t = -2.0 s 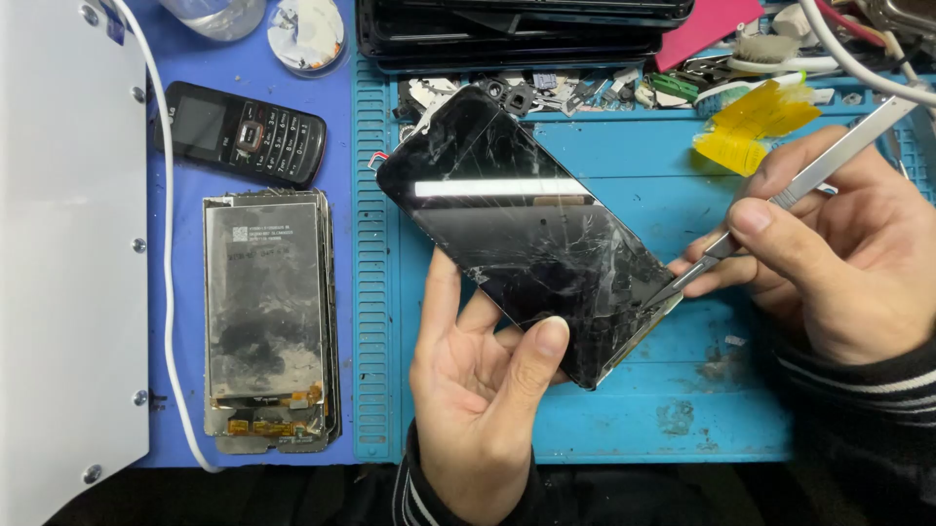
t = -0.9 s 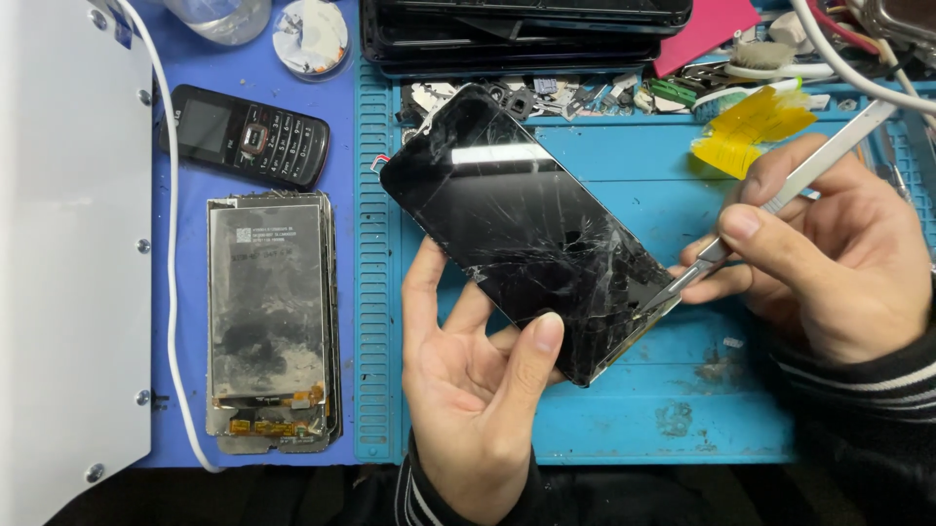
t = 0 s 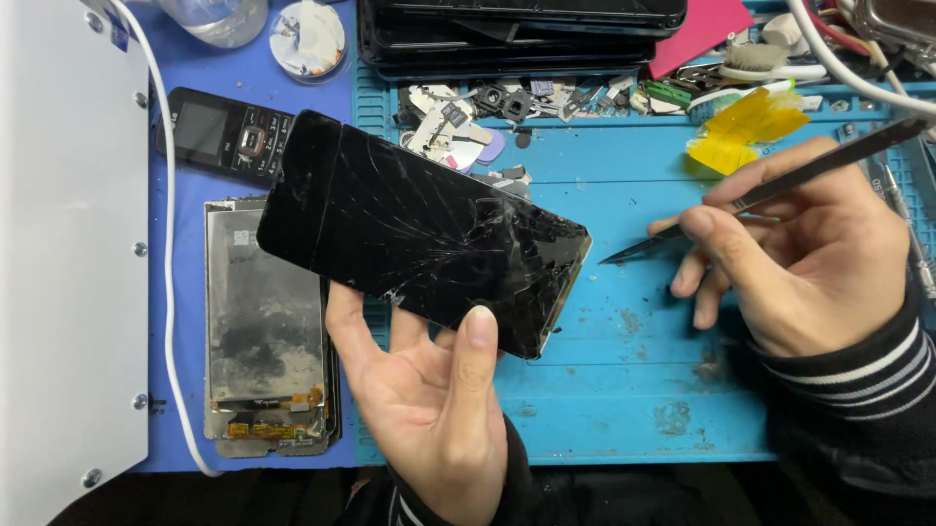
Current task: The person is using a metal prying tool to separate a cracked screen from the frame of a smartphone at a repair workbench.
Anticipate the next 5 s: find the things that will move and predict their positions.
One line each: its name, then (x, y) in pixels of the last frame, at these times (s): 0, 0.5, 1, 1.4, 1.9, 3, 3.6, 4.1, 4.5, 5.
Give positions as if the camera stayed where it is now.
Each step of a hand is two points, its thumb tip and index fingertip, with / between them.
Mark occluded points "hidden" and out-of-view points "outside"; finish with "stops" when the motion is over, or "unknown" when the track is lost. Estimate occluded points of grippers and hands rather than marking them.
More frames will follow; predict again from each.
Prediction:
cracked black smartphone screen: (424, 234) (455, 234) (446, 233) (457, 245) (458, 260) (471, 251) (478, 255) (509, 251) (514, 253) (510, 219)
metal scalpel prying tool: (763, 191) (786, 183) (792, 179) (770, 297) (780, 297) (873, 170) (914, 222) (900, 197) (881, 157) (861, 152)
left hand: (489, 327)/(356, 243) (506, 329)/(394, 230) (496, 328)/(382, 229) (502, 334)/(381, 235) (500, 344)/(383, 253) (515, 339)/(394, 237) (522, 343)/(402, 241) (539, 344)/(429, 242) (535, 345)/(431, 237) (580, 361)/(450, 207)
right hand: (695, 221)/(732, 189) (735, 193)/(754, 167) (702, 205)/(723, 185) (659, 287)/(640, 247) (657, 294)/(654, 268) (739, 240)/(739, 227) (757, 222)/(764, 219) (769, 205)/(753, 197) (777, 200)/(803, 168) (812, 176)/(823, 147)

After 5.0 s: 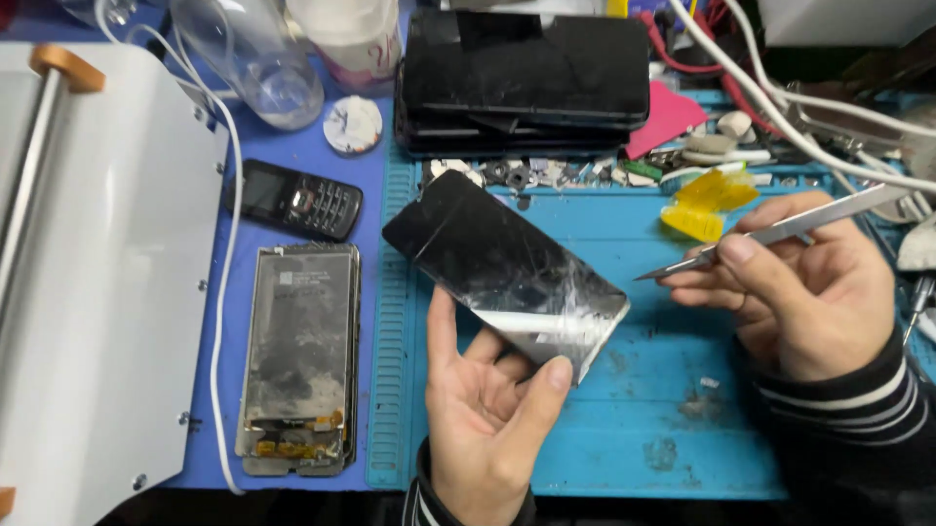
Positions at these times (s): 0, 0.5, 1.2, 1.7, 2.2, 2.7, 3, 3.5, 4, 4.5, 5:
cracked black smartphone screen: (507, 273) (527, 255) (523, 251) (518, 250) (516, 247) (525, 253) (529, 254) stops
metal scalpel prying tool: (771, 234) (745, 244) (749, 255) (754, 259) (753, 259) (752, 259) (743, 263) (742, 263) (738, 265) (733, 267) (729, 268)
left hand: (561, 385)/(462, 264) (564, 368)/(480, 260) (561, 365)/(481, 257) (561, 368)/(476, 262) (562, 368)/(477, 262) (560, 366)/(480, 265) (559, 365)/(481, 266) (560, 371)/(486, 267) stops
right hand: (739, 250)/(745, 230) (724, 262)/(734, 236) (726, 267)/(742, 235) (722, 268)/(745, 239) (717, 272)/(741, 245) (717, 275)/(740, 249) (713, 276)/(730, 257) (710, 281)/(723, 260) (707, 283)/(718, 261) (704, 285)/(715, 266) (700, 285)/(709, 271)

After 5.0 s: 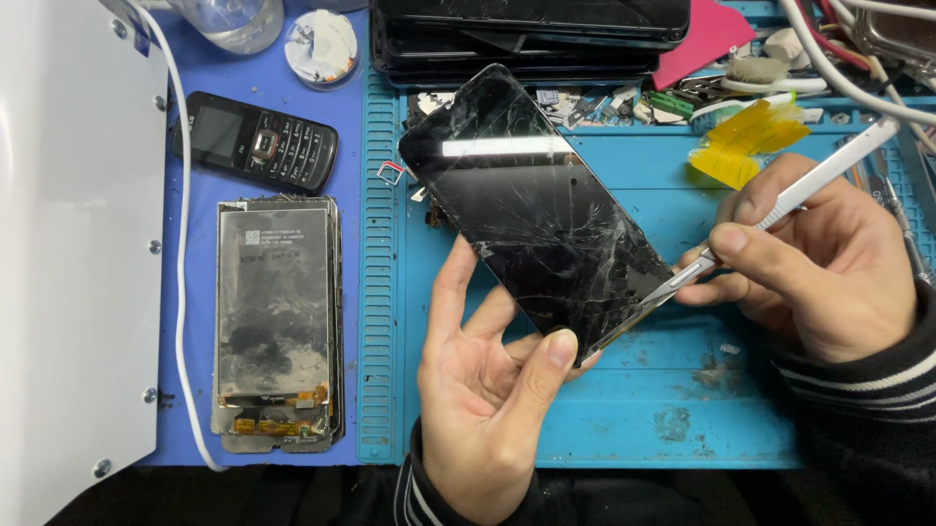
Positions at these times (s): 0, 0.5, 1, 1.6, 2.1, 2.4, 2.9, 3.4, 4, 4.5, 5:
cracked black smartphone screen: (535, 213) (537, 210) (536, 213) (420, 212) (438, 212) (443, 210) (444, 210) (448, 213) (452, 211) (453, 206) (478, 206)
metal scalpel prying tool: (766, 219) (760, 219) (749, 220) (758, 210) (730, 233) (745, 372) (750, 350) (769, 238) (773, 380) (789, 251) (772, 176)
left hand: (565, 355)/(478, 229) (566, 354)/(475, 227) (562, 348)/(473, 225) (499, 334)/(374, 240) (509, 333)/(391, 234) (509, 333)/(396, 236) (506, 332)/(398, 234) (511, 332)/(401, 233) (513, 332)/(405, 229) (513, 328)/(406, 228) (533, 345)/(427, 228)
right hand: (728, 240)/(740, 223) (721, 243)/(736, 224) (714, 245)/(723, 229) (679, 242)/(709, 221) (651, 278)/(668, 242) (624, 326)/(598, 305) (625, 319)/(604, 300) (684, 244)/(658, 237) (623, 301)/(609, 281) (699, 236)/(665, 226) (739, 187)/(734, 170)

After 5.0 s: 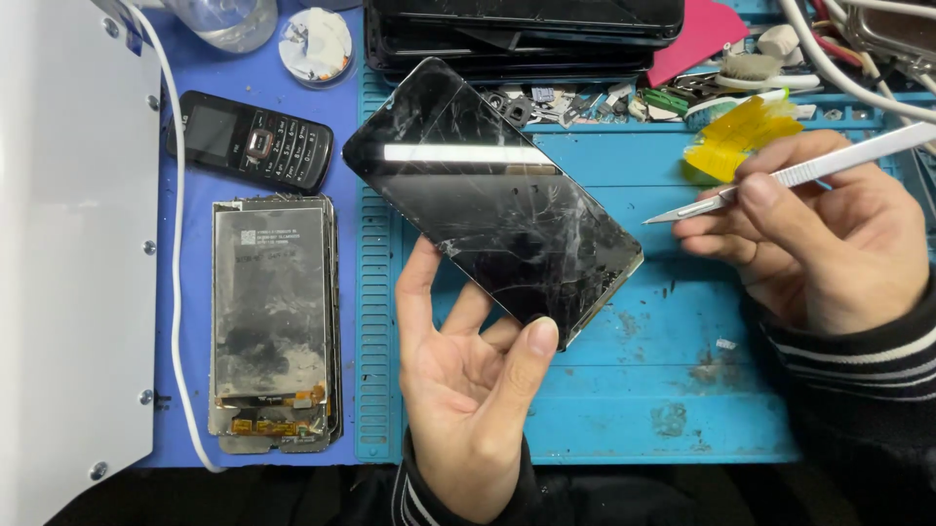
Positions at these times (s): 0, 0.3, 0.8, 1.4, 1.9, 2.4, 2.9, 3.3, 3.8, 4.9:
cracked black smartphone screen: (494, 205) (514, 213) (525, 222) (561, 234) (578, 225) (552, 184) (545, 181) (546, 176) (553, 184) (564, 181)
metal scalpel prying tool: (791, 177) (774, 200) (763, 210) (758, 227) (756, 226) (767, 210) (778, 207) (773, 209) (775, 208) (750, 219)
left hand: (549, 345)/(443, 227) (560, 354)/(458, 231) (563, 358)/(451, 235) (565, 369)/(489, 244) (550, 346)/(516, 252) (553, 350)/(500, 232) (557, 343)/(506, 224) stops
right hand: (757, 188)/(751, 171) (746, 217)/(748, 192) (738, 234)/(741, 206) (726, 247)/(724, 227) (721, 249)/(720, 226) (743, 227)/(741, 201) (747, 227)/(751, 207) (736, 230)/(744, 209) (730, 233)/(746, 213) (720, 250)/(726, 230)

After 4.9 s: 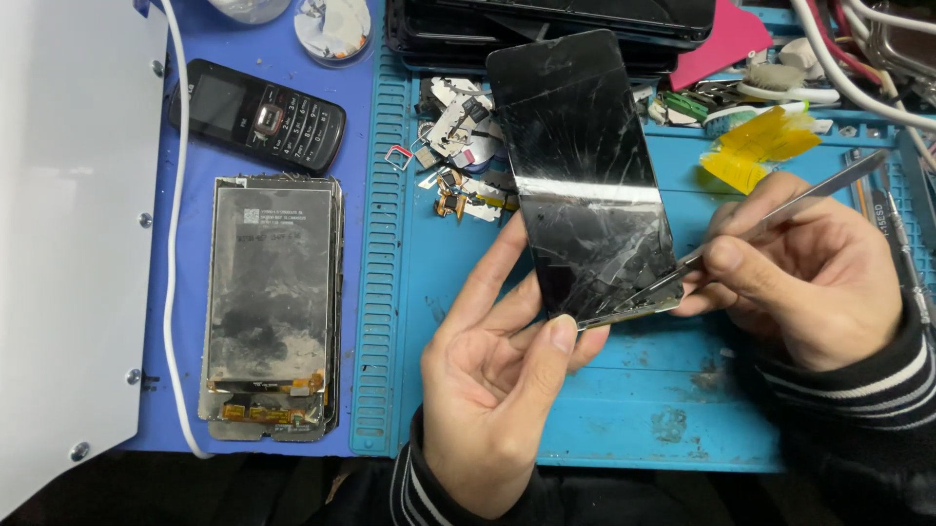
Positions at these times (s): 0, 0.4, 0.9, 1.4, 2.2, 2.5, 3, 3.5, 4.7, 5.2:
cracked black smartphone screen: (584, 178) (564, 171) (554, 168) (549, 158) (540, 195) (511, 224) (515, 239) (512, 236) (501, 234) (518, 241)
metal scalpel prying tool: (756, 228) (756, 234) (785, 219) (770, 232) (787, 226) (788, 224) (777, 225) stops
left hand: (569, 341)/(524, 220) (569, 343)/(510, 222) (572, 349)/(510, 222) (577, 351)/(508, 236) (593, 373)/(514, 226) (608, 379)/(523, 229) (588, 353)/(530, 226) (593, 356)/(541, 241) (590, 355)/(551, 265) (589, 348)/(557, 252)
right hand: (724, 256)/(731, 237) (736, 247)/(743, 236) (743, 240)/(752, 219) (720, 263)/(737, 240) (751, 237)/(765, 225) (752, 238)/(768, 218) (745, 235)/(754, 225) (738, 241)/(749, 230) (733, 246)/(745, 226) (731, 250)/(739, 235)

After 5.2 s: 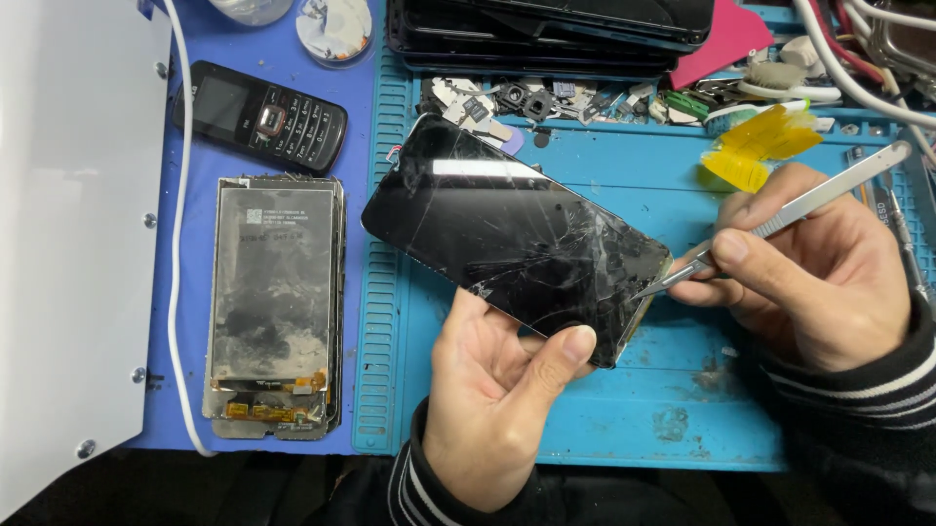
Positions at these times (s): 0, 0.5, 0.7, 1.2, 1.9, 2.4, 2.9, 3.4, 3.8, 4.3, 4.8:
cracked black smartphone screen: (516, 241) (527, 234) (497, 228) (422, 229) (442, 235) (443, 233) (466, 225) (483, 228) (491, 227) stops
metal scalpel prying tool: (772, 224) (758, 236) (758, 233) (768, 248) (748, 372) (829, 251) (805, 206) (774, 222) (754, 226) stops
left hand: (587, 347)/(555, 251) (578, 334)/(545, 237) (568, 331)/(511, 219) (536, 324)/(428, 219) (541, 332)/(453, 227) (541, 329)/(460, 222) (561, 334)/(512, 240) (576, 342)/(527, 245) (582, 344)/(550, 272) (584, 343)/(562, 288) (586, 347)/(570, 290)
right hand: (733, 248)/(741, 233) (716, 271)/(725, 252) (725, 258)/(733, 251) (676, 260)/(703, 239) (623, 312)/(616, 294) (740, 236)/(797, 214) (801, 197)/(770, 196) (728, 237)/(739, 229) (716, 246)/(723, 237) (714, 246)/(718, 240) (721, 242)/(727, 228)

